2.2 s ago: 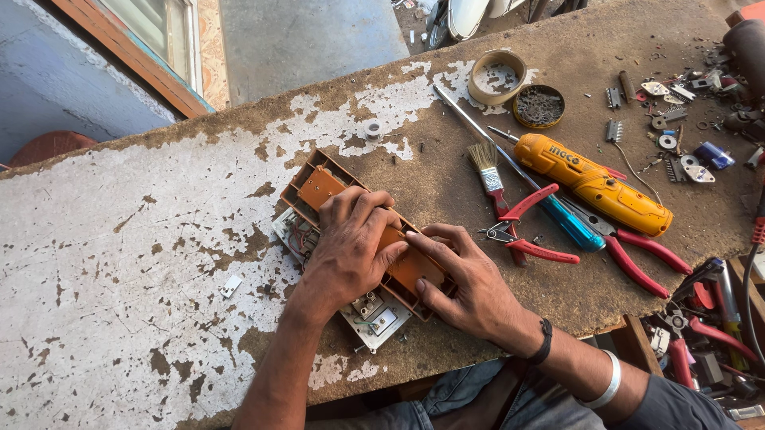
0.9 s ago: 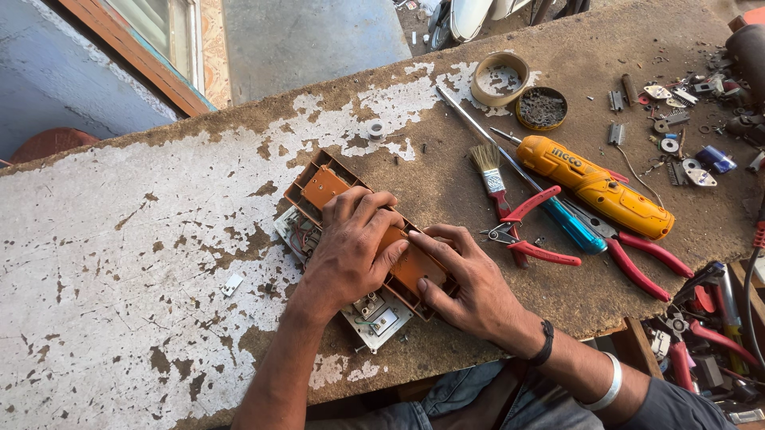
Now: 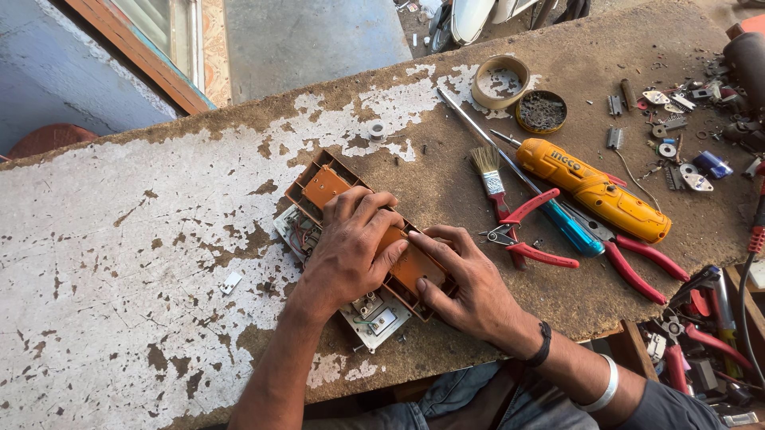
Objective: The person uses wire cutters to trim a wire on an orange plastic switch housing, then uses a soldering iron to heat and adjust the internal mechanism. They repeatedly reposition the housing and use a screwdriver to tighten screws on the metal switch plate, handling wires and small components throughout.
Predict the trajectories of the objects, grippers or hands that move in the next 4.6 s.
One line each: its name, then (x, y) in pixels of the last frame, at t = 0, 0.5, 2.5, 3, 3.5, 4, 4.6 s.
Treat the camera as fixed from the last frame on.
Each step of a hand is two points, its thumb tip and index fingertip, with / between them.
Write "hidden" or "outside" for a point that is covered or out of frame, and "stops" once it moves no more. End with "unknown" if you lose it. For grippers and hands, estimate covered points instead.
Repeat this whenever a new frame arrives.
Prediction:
orange plastic switch housing: (371, 235) (372, 236) hidden hidden hidden (366, 238) (362, 253)

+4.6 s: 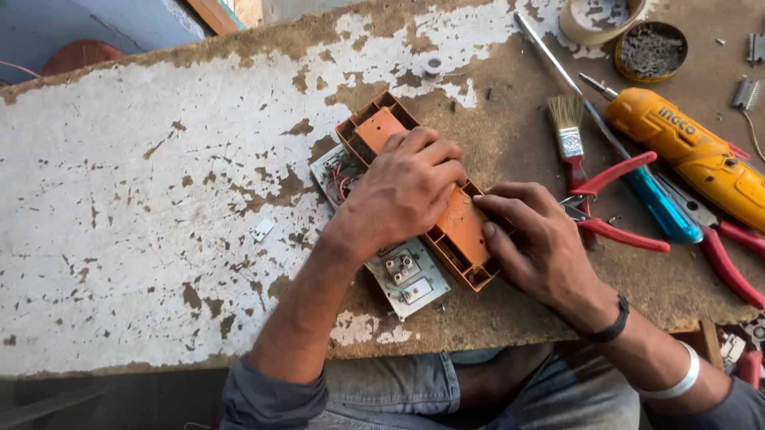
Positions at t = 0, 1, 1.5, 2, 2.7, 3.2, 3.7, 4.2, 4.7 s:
orange plastic switch housing: (424, 191) (430, 189) (432, 192) (434, 187) (443, 178) (449, 179) (443, 176) (451, 168) (443, 165)
left hand: (457, 190)/(456, 181) (416, 182)/(441, 154) (413, 195)/(430, 147) (429, 203)/(448, 161) (440, 182)/(433, 179) (426, 171)/(442, 141) (361, 136)/(382, 106) (374, 140)/(392, 102) (376, 137)/(395, 102)
right hand: (485, 231)/(481, 199) (466, 264)/(480, 197) (468, 274)/(483, 195) (469, 272)/(483, 191) (475, 267)/(524, 163) (479, 258)/(531, 172) (475, 258)/(530, 173) (480, 256)/(541, 162) (481, 244)/(519, 176)

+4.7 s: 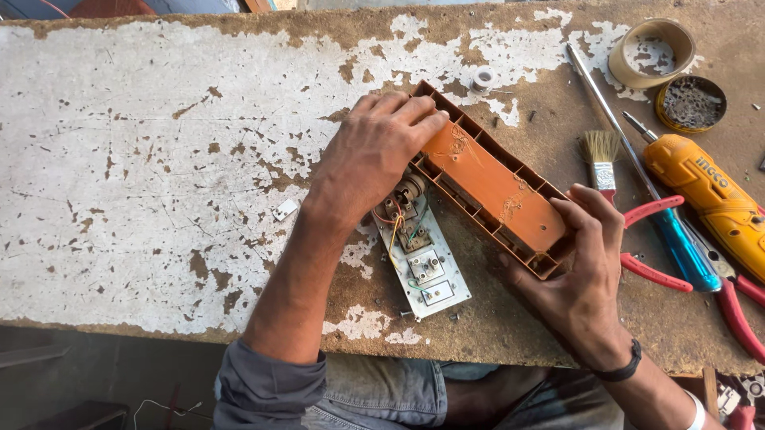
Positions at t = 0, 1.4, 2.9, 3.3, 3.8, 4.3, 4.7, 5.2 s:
orange plastic switch housing: (480, 177) (486, 191) (497, 178) (494, 178) (493, 178) (473, 168) (490, 167) (484, 150)
white switch plate with wires: (409, 229) (409, 229) (409, 229) (409, 229) (409, 229) (409, 229) (410, 236) (421, 216)
left hand: (413, 138)/(441, 107) (509, 226)/(517, 174) (392, 129)/(413, 97) (411, 122)/(433, 88) (414, 135)/(419, 90) (442, 172)/(425, 90) (463, 174)/(455, 103) (460, 163)/(448, 111)
right hand: (507, 261)/(560, 198) (505, 302)/(641, 230) (529, 266)/(608, 202) (527, 265)/(604, 203) (530, 262)/(599, 205) (527, 236)/(560, 208) (454, 328)/(436, 297) (559, 260)/(570, 237)

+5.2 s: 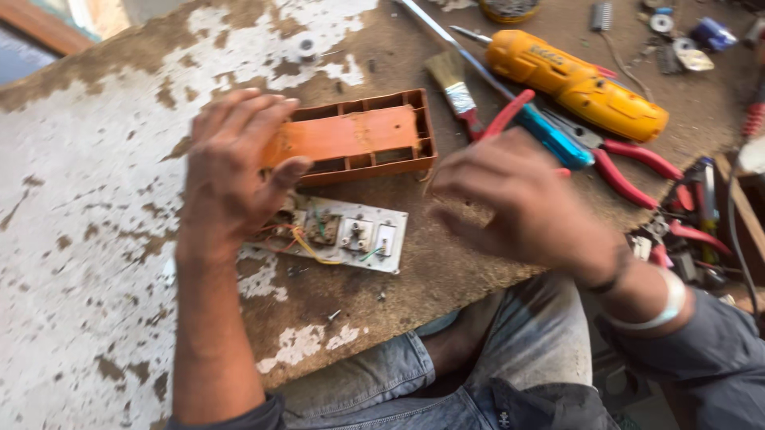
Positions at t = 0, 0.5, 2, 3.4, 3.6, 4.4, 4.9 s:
orange plastic switch housing: (335, 137) (341, 134) (337, 132) (329, 134) (320, 134) stops
blue screwdriver handle: (555, 137) (555, 137) (555, 137) hidden hidden (439, 263) (504, 213)
long metal screwdriver shaft: (460, 50) (460, 50) (460, 50) hidden hidden (302, 76) (247, 52)
left hand: (303, 167)/(287, 108) (343, 171)/(317, 107) (288, 136)/(283, 99) (328, 154)/(324, 130) (339, 166)/(323, 117) (364, 170)/(388, 180) (250, 146)/(306, 155)
right hand: (449, 218)/(448, 193) (742, 187)/(751, 181) (696, 293)/(708, 257) unknown

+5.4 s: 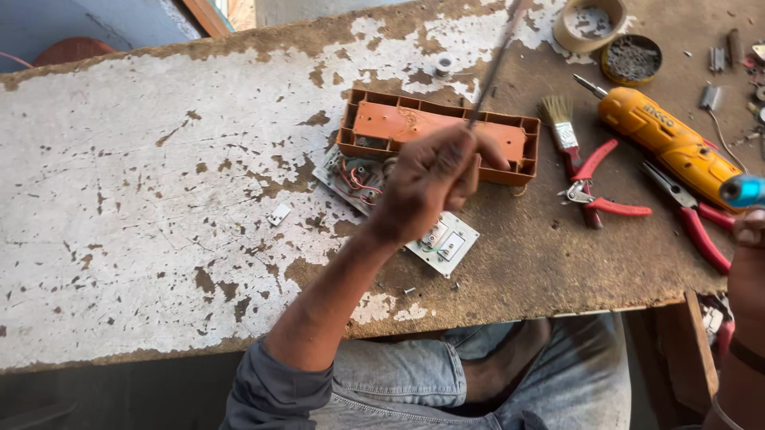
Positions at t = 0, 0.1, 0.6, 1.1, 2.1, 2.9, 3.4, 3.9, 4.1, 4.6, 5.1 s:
blue screwdriver handle: (744, 191) (740, 195) (688, 53) (697, 58) (689, 64) (672, 66) (612, 42) (533, 8) (549, 16) (537, 19) (594, 85)
long metal screwdriver shaft: (488, 84) (487, 81) (487, 149) (488, 152) (486, 156) (496, 162) (532, 155) (462, 143) (468, 140) (460, 159) (484, 186)
left hand: (468, 143)/(502, 169) (461, 126)/(499, 140) (479, 153)/(482, 131) (477, 165)/(477, 139) (479, 165)/(477, 144) (514, 171)/(507, 173) (471, 234)/(490, 224) (471, 237)/(487, 225) (467, 237)/(483, 225) (460, 247)/(480, 230) (451, 242)/(478, 225)
right hand: (760, 203)/(736, 204) outside/(744, 190) (748, 41)/(725, 38) (761, 42)/(732, 38) (743, 49)/(717, 45) (582, 128)/(560, 91) (624, 82)/(584, 96) (494, 94)/(465, 93) (516, 85)/(483, 86) (487, 123)/(461, 118) (525, 174)/(507, 175)

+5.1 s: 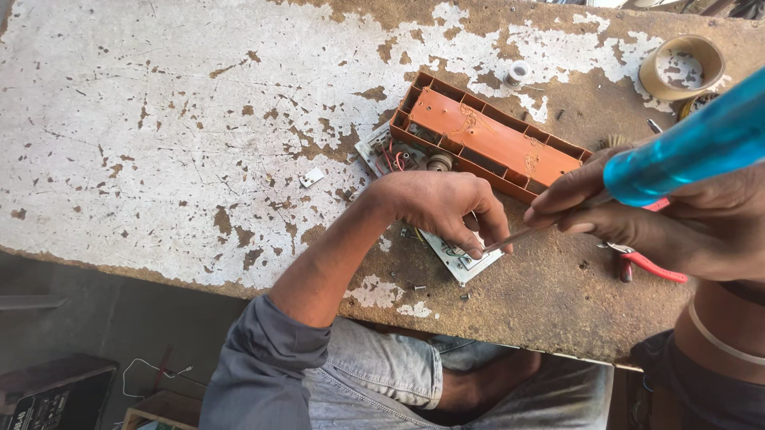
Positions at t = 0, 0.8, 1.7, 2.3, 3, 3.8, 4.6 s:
orange plastic switch housing: (493, 141) (493, 141) (493, 141) (495, 152) (512, 163) (490, 141) (490, 141)
white switch plate with wires: (429, 203) (426, 207) (430, 214) (430, 214) (442, 215) (451, 220) (461, 219)
blue screwdriver handle: (693, 143) (683, 124) (644, 155) (629, 166) (649, 163) stops
long metal screwdriver shaft: (544, 223) (538, 212) (749, 161) (685, 214) (715, 244) stops
left hand: (474, 261)/(506, 250) (471, 256)/(501, 247) (482, 255)/(511, 242) (517, 180)/(523, 142) (513, 138)/(500, 137) (514, 229)/(517, 218) (512, 242)/(518, 225)
right hand: (584, 217)/(563, 213) (552, 213)/(575, 201) (687, 131)/(682, 122) (681, 216)/(696, 204) (480, 279)/(495, 224) (518, 253)/(530, 230) (516, 255)/(535, 226)

